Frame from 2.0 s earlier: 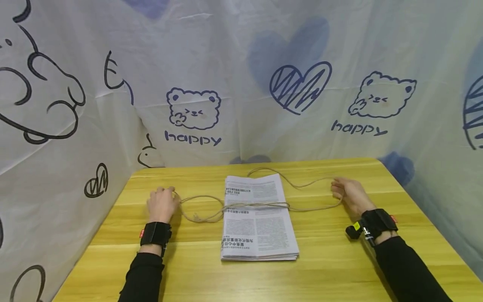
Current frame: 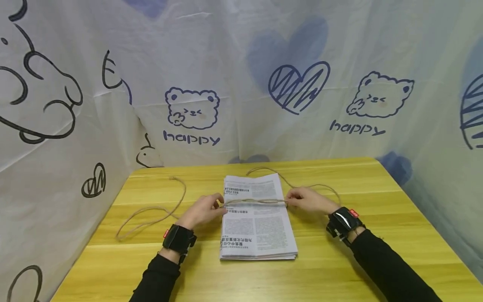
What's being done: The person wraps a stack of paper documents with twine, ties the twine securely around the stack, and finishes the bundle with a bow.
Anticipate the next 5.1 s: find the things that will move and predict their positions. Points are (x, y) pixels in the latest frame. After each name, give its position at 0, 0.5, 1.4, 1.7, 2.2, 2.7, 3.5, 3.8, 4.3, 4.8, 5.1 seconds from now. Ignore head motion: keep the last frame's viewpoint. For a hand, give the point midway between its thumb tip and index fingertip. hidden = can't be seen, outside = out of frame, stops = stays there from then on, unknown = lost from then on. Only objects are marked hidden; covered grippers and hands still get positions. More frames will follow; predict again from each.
stack of printed papers: (257, 216) (257, 216) (257, 216) (257, 216) (257, 216) (258, 217) (268, 211) (267, 207) (268, 202) stops
length of brown twine: (256, 201) (256, 201) (257, 207) (257, 208) (257, 207) (255, 205) (262, 201) (263, 197) stops
left hand: (226, 204) (221, 194) (228, 202) (236, 205) (241, 210) (242, 212) (245, 226) (236, 210) (235, 209) (229, 195) (228, 195)
right hand: (282, 200) (285, 198) (276, 191) (272, 193) (269, 201) (267, 196) (283, 197) (286, 199) (289, 195) (291, 200) (291, 203)

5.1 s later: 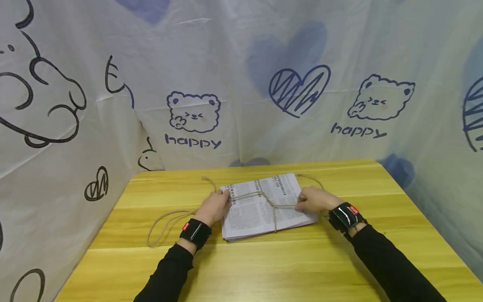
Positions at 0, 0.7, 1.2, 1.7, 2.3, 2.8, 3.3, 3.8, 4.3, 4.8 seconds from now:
stack of printed papers: (267, 205) (267, 205) (267, 205) (267, 205) (267, 205) (267, 205) (267, 206) (268, 205) (265, 203) (268, 192)
left hand: (229, 198) (231, 195) (227, 203) (224, 204) (223, 203) (226, 198) (228, 203) (227, 193) (225, 188) (227, 187)
right hand: (292, 205) (293, 191) (300, 194) (299, 192) (299, 194) (299, 194) (299, 194) (298, 193) (296, 189) (302, 171)

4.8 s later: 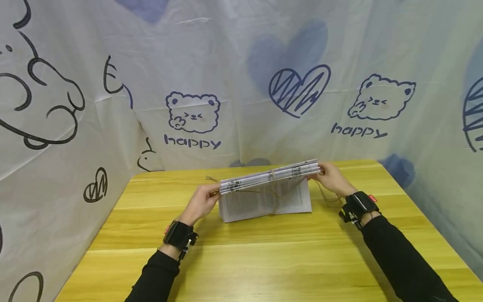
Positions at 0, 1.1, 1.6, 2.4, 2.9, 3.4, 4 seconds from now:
stack of printed papers: (268, 193) (274, 210) stops
length of brown twine: (274, 195) (273, 209) stops
left hand: (227, 188) (231, 211) (226, 217) (208, 188) (201, 164) (210, 158) (206, 139)
right hand: (302, 171) (304, 197) (308, 191) (339, 171) (358, 149) (331, 141) (352, 131)

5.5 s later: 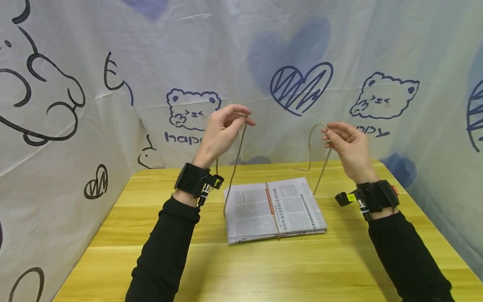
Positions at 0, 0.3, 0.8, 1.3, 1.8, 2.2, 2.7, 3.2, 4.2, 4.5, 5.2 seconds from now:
length of brown twine: (273, 204) (273, 204) (274, 202) (278, 202) (278, 204) (276, 200) (276, 200) (275, 196) (271, 193) stops
left hand: (246, 118) (245, 123) (275, 133) (296, 130) (307, 161) (286, 162) (294, 143) (288, 145) (233, 150) (231, 154) (235, 186)
right hand: (321, 131) (317, 131) (336, 132) (343, 132) (346, 135) (344, 136) (315, 143) (298, 150) (284, 166) (280, 170) (278, 177)

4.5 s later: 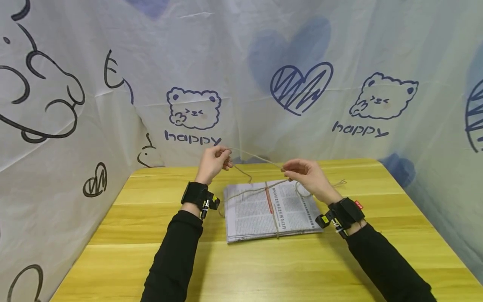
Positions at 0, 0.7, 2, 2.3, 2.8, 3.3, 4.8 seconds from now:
length of brown twine: (270, 192) (270, 192) (271, 194) (271, 194) (272, 198) (271, 197) (288, 199)
left hand: (230, 153) (234, 185) (259, 191) (264, 193) (264, 193) (266, 198) (295, 180)
right hand: (280, 170) (277, 176) (278, 181) (275, 192) (272, 199) (279, 202) (323, 205)

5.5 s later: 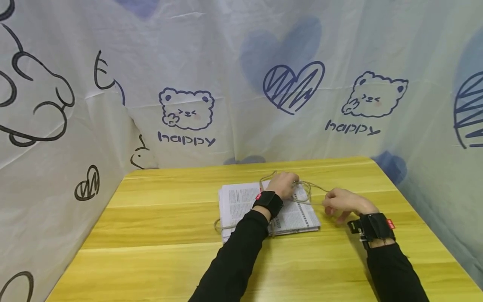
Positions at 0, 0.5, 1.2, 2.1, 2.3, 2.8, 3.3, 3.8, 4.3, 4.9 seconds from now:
length of brown twine: (285, 199) (284, 199) (283, 198) (264, 190) (263, 193) (264, 199) stops
left hand: (293, 182) (290, 183) (283, 184) (251, 148) (238, 152) (208, 169) (190, 179) (189, 203) (212, 196) (222, 197)
right hand: (317, 204) (316, 204) (311, 189) (326, 167) (337, 164) (342, 167) (320, 199) (319, 199) (308, 201) (304, 197)

